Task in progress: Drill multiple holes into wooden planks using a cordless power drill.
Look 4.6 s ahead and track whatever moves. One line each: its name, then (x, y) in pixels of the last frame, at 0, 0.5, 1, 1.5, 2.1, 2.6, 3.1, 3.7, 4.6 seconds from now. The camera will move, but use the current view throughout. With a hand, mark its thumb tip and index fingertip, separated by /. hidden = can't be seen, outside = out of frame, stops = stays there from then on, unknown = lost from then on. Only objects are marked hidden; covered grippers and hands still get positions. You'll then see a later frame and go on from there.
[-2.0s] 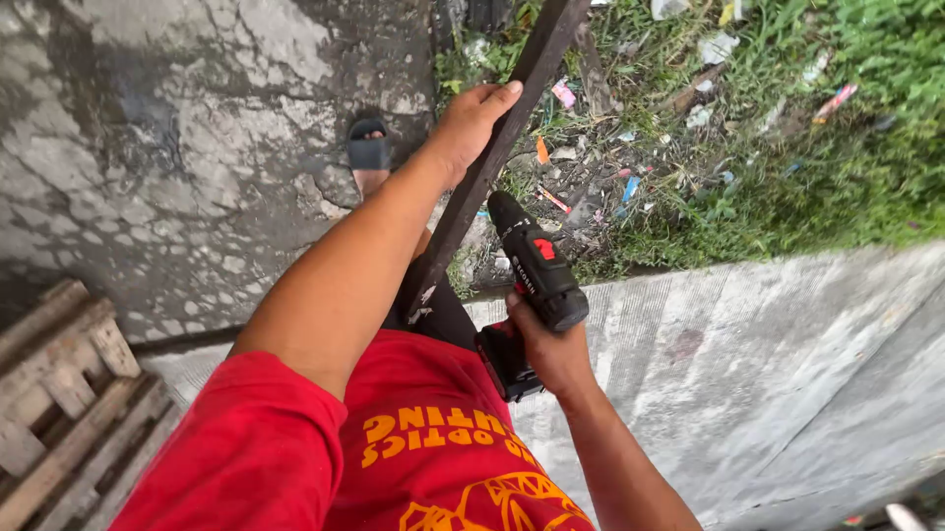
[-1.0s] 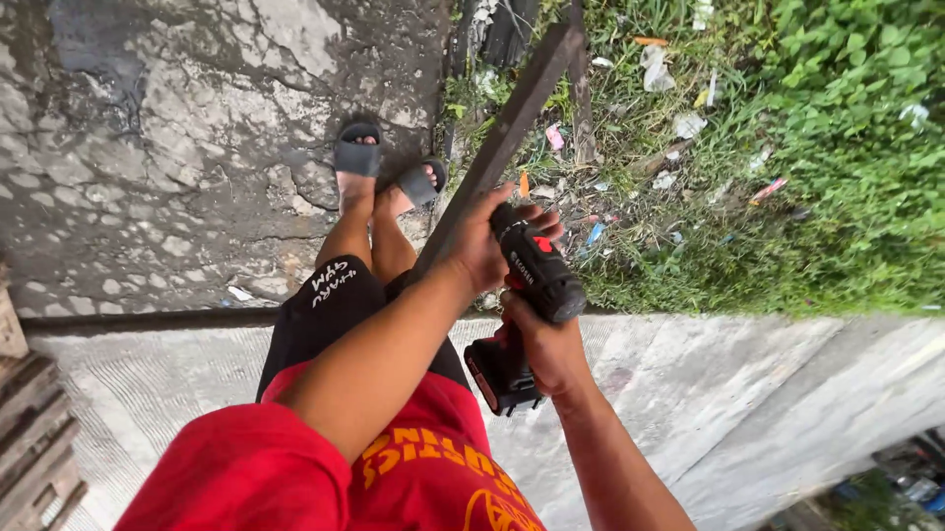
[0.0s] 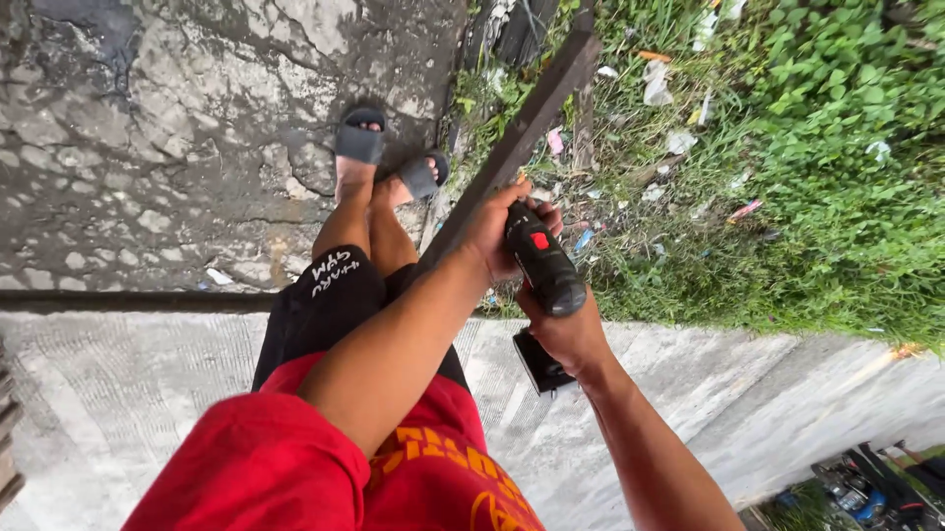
black and red cordless drill: (543, 265) (550, 265) (554, 276) (562, 286) (560, 295) (564, 298) (568, 295) (589, 324) outside
dark wooden plank with white paint patches: (499, 168) (496, 176) (500, 183) (510, 190) (511, 190) (509, 195) (508, 185) (476, 180) (483, 140)
left hand: (523, 183)/(529, 203) (498, 225)/(468, 181) (485, 222)/(468, 206) (487, 233)/(470, 216) (490, 234)/(473, 214) (484, 234)/(469, 214) (486, 231)/(467, 213) (465, 219)/(445, 201) (566, 269)/(542, 240)
right hand: (523, 299)/(526, 289) (522, 295)/(524, 278) (527, 301)/(531, 299) (528, 319)/(534, 314) (527, 330)/(530, 318) (536, 322)/(542, 319) (534, 326)/(537, 318) (556, 354)/(560, 334) outside

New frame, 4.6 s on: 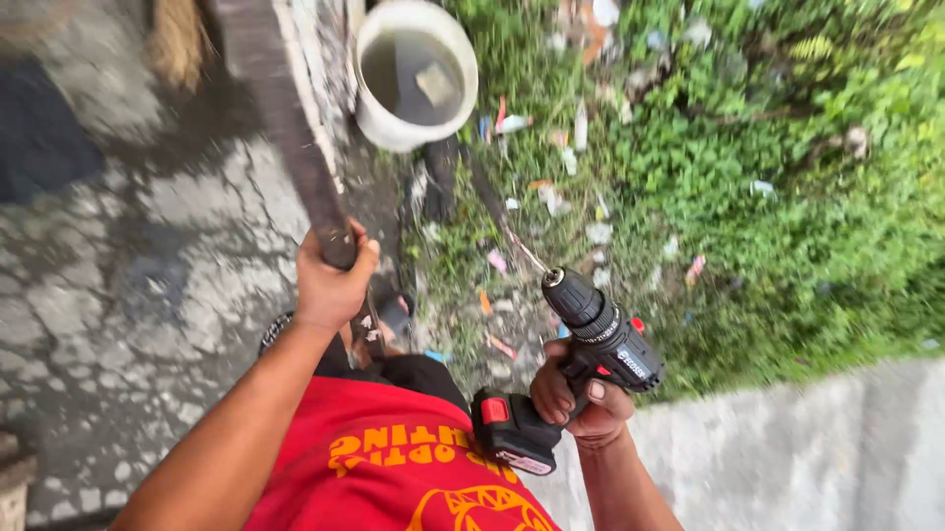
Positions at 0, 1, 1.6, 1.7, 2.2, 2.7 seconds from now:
black and red cordless drill: (602, 348) (733, 509) outside outside outside outside
dark wooden plank with white paint patches: (322, 207) (439, 456) hidden hidden hidden hidden
left hand: (374, 246)/(359, 237) (425, 517)/(415, 404) outside outside outside outside
right hand: (597, 391)/(549, 345) outside/(647, 472) outside outside/(515, 515) outside/(539, 523) outside

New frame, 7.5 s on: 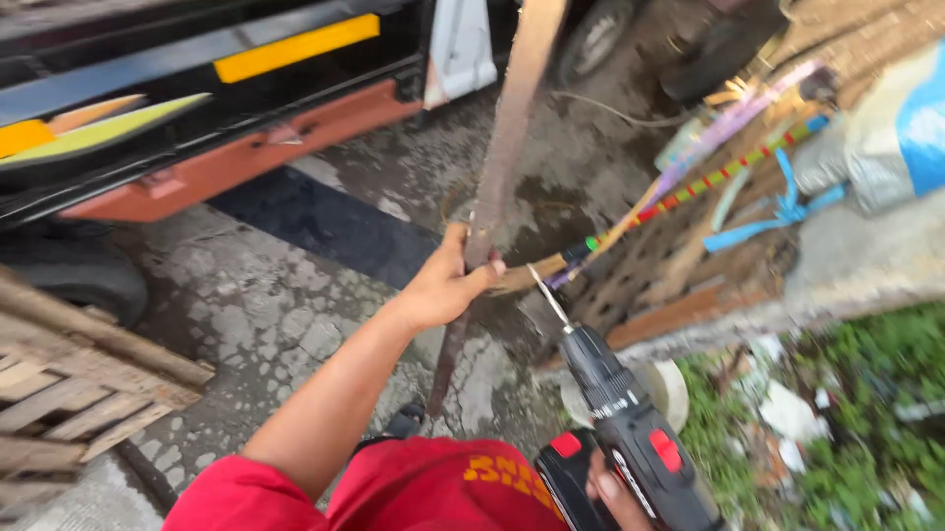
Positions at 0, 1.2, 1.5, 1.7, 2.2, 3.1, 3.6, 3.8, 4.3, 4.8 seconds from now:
black and red cordless drill: hidden (607, 453) (611, 459) (611, 460) (615, 467) (621, 465) (692, 511) (736, 524) (677, 471) (660, 462)
dark wooden plank with white paint patches: (487, 214) (503, 260) (507, 263) (508, 267) (517, 274) (523, 274) (444, 244) (461, 289) (494, 487) (494, 487)
left hand: (500, 277)/(493, 242) (512, 294)/(488, 271) (515, 299)/(489, 273) (515, 305)/(490, 275) (511, 309)/(491, 276) (514, 314)/(494, 279) (468, 290)/(458, 263) (462, 344)/(462, 321) (607, 479)/(642, 328) (654, 412)/(663, 417)

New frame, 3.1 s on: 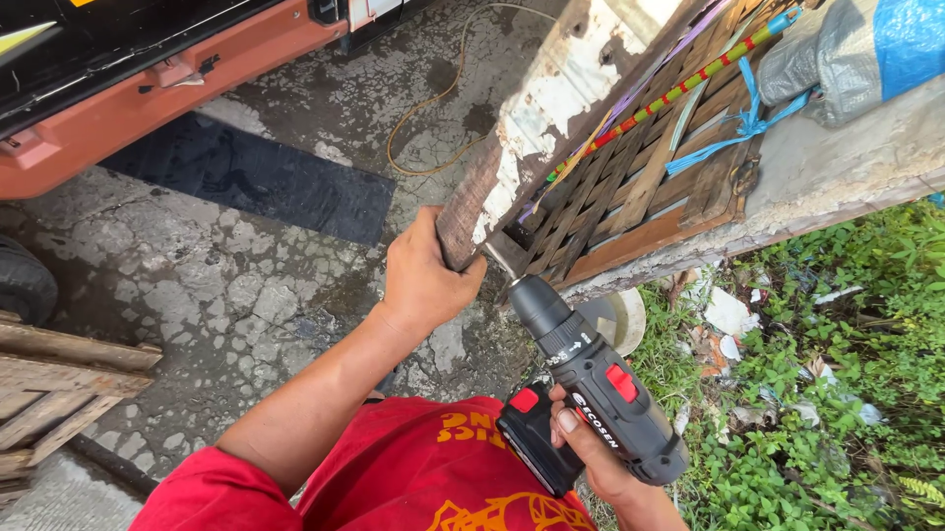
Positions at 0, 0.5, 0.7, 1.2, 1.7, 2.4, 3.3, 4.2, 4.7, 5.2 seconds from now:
black and red cordless drill: (600, 389) (671, 424) (714, 430) (657, 392) (641, 388) (658, 402) (633, 392) (643, 428) (634, 434) (627, 431)
dark wooden plank with white paint patches: (481, 207) (387, 182) (416, 231) (471, 443) stops
left hand: (477, 252)/(450, 215) (421, 231)/(406, 202) (422, 292)/(420, 267) (590, 418)/(617, 252) (635, 342)/(644, 345) (676, 369)/(666, 280) (618, 291)/(616, 276) (658, 350)/(668, 336) (643, 335)/(651, 323) (643, 331)/(647, 305)
right hand: (560, 416)/(559, 390) (628, 453)/(604, 378) (684, 473)/(638, 387) (650, 455)/(587, 376) (605, 431)/(574, 404) (613, 441)/(578, 380) (595, 430)/(583, 351) (575, 448)/(573, 406) (561, 437)/(562, 406) (559, 435)/(558, 404)

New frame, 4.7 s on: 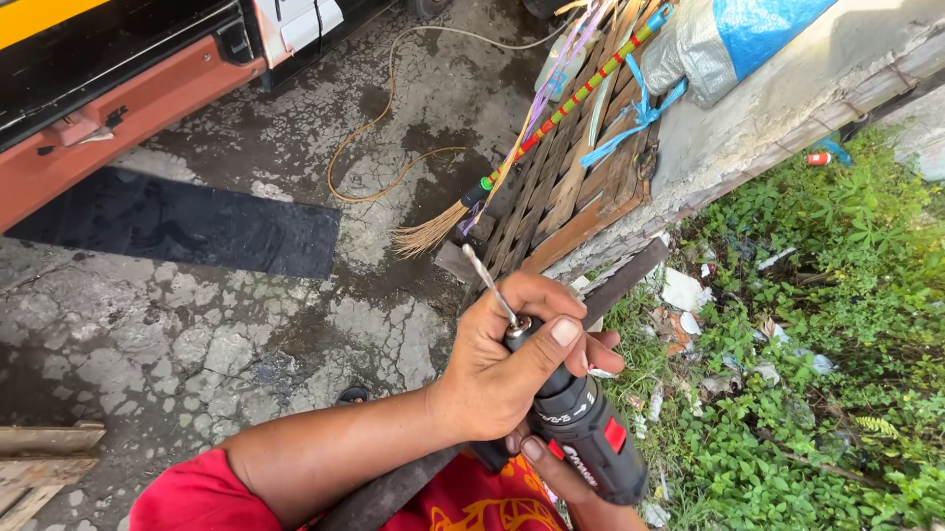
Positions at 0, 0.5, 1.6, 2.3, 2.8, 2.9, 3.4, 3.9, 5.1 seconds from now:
black and red cordless drill: (582, 425) (577, 424) (656, 446) (555, 414) (543, 403) (542, 405) (538, 382) (547, 395) (557, 393)
dark wooden plank with white paint patches: (413, 475) (413, 475) (451, 281) (420, 217) (422, 219) (419, 210) (435, 199) (455, 208) (465, 220)
left hand: (566, 328)/(574, 316) (568, 325)/(572, 299) (456, 310)/(469, 254) (448, 243)/(423, 191) (450, 255)/(433, 240) (448, 245)/(435, 227) (457, 235)/(448, 203) (462, 243)/(447, 213) (469, 257)/(447, 230)
right hand: (523, 440)/(521, 409) (522, 438)/(517, 408) (602, 459)/(608, 407) (527, 440)/(536, 411) (512, 441)/(520, 418) (507, 439)/(517, 412) (501, 418)/(516, 388) (508, 425)/(520, 403) (519, 417)/(529, 384)

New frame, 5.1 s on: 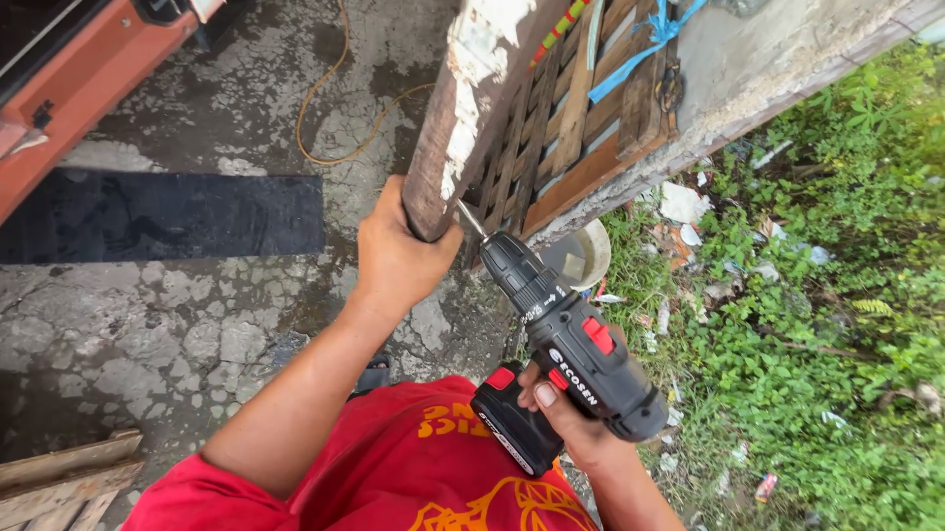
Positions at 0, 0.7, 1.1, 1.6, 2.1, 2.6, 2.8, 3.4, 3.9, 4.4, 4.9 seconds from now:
black and red cordless drill: (576, 351) (554, 361) (556, 370) (551, 383) (599, 381) (584, 405) (576, 412) (563, 436) (579, 402) (588, 393) (630, 425)
dark wooden plank with white paint patches: (443, 174) (463, 198) (475, 205) (479, 211) (480, 217) (494, 232) (492, 234) (460, 230) (485, 214) (487, 215) (406, 186)
left hand: (455, 217)/(424, 189) (458, 247)/(434, 218) (463, 255)/(443, 221) (471, 258)/(449, 222) (483, 264)/(449, 237) (483, 271)/(447, 234) (481, 271)/(449, 233) (486, 263)/(452, 214) (488, 261)/(456, 231) (482, 265)/(456, 234) (437, 221)/(414, 195)
right hand: (540, 383)/(544, 345) (528, 395)/(533, 367) (531, 401)/(531, 379) (531, 410)/(536, 386) (560, 415)/(556, 370) (548, 423)/(551, 388) (541, 427)/(545, 413) (525, 447)/(545, 413) (546, 423)/(567, 387) (550, 418)/(551, 393) (588, 446)/(585, 417)

